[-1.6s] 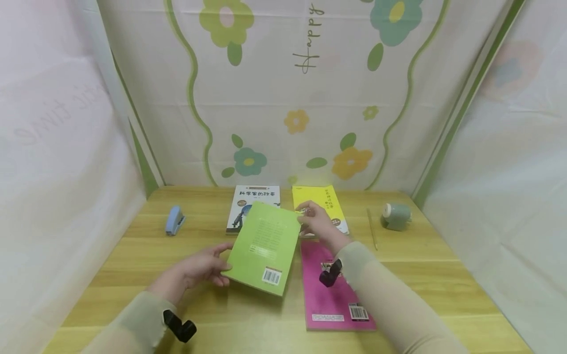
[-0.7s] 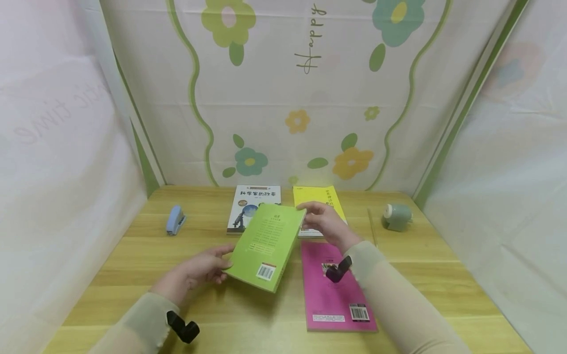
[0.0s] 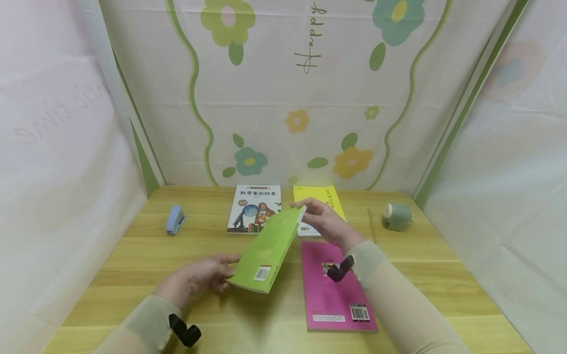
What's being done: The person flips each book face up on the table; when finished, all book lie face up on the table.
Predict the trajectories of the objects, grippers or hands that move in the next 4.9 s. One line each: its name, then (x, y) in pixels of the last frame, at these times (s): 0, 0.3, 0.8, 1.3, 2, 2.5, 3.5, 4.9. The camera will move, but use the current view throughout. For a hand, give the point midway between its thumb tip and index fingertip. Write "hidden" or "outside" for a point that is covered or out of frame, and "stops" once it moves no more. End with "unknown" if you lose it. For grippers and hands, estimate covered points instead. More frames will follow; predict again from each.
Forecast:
green book: (268, 249) (266, 252) (272, 243) (272, 237) (275, 236) (274, 249) (268, 268) (251, 252)
left hand: (239, 269) (241, 273) (246, 276) (243, 268) (246, 262) (235, 250) (236, 268) (219, 265)
right hand: (297, 214) (298, 213) (302, 209) (305, 203) (307, 204) (301, 211) (287, 222) (286, 233)

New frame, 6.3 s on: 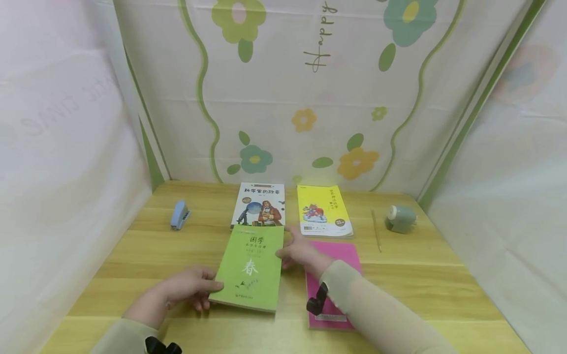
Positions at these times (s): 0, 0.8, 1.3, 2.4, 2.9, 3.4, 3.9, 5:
pink book: (337, 282) (337, 282) (337, 282) (337, 282) (337, 282) (338, 283) (338, 283) (334, 261)
left hand: (222, 290) (219, 302) (218, 303) (286, 278) (303, 282) (307, 281) stops
right hand: (278, 243) (278, 250) (278, 255) (346, 240) (347, 253) (347, 256) (347, 252) (349, 225)

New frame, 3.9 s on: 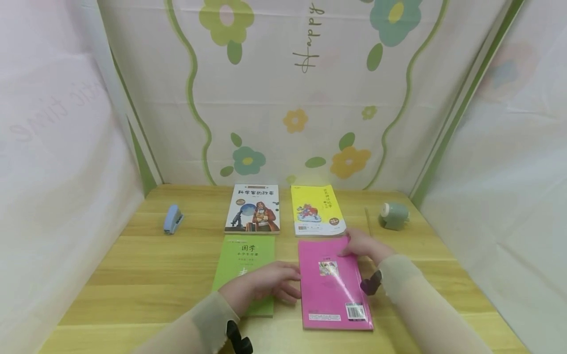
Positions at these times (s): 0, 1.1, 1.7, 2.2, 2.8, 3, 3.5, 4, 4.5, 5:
pink book: (332, 281) (328, 260) (328, 248) (325, 247) (320, 242) (318, 241) (318, 237) (322, 238) (324, 234) (325, 229)
left hand: (302, 278) (304, 282) (302, 279) (297, 272) (288, 258) (285, 257) (283, 257) (290, 269) (294, 268) (290, 262)
right hand: (341, 250) (342, 224) (348, 215) (353, 206) (356, 205) (357, 204) (352, 205) (352, 203) (355, 202) (360, 199)

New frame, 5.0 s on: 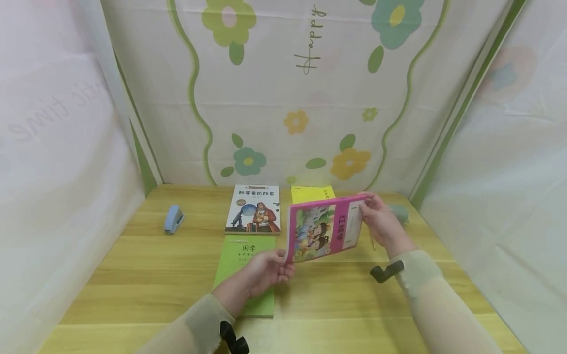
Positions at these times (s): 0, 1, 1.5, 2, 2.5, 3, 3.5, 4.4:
pink book: (325, 229) (329, 245) (331, 261) (330, 273) (326, 263) (318, 249) (318, 243) (326, 255)
left hand: (291, 262) (297, 268) (291, 261) (294, 272) (290, 263) (285, 255) (285, 253) (296, 280)
right hand: (360, 200) (355, 210) (350, 218) (342, 225) (346, 227) (356, 230) stops

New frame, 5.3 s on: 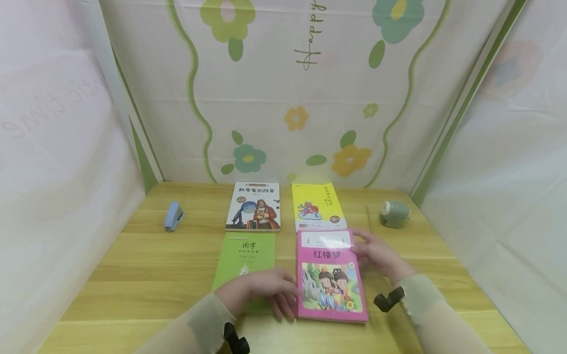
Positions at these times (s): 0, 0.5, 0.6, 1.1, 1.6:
left hand: (301, 301) (300, 304) (300, 303) (300, 298) (302, 289)
right hand: (350, 241) (349, 247) (349, 248) (347, 253) (349, 258)

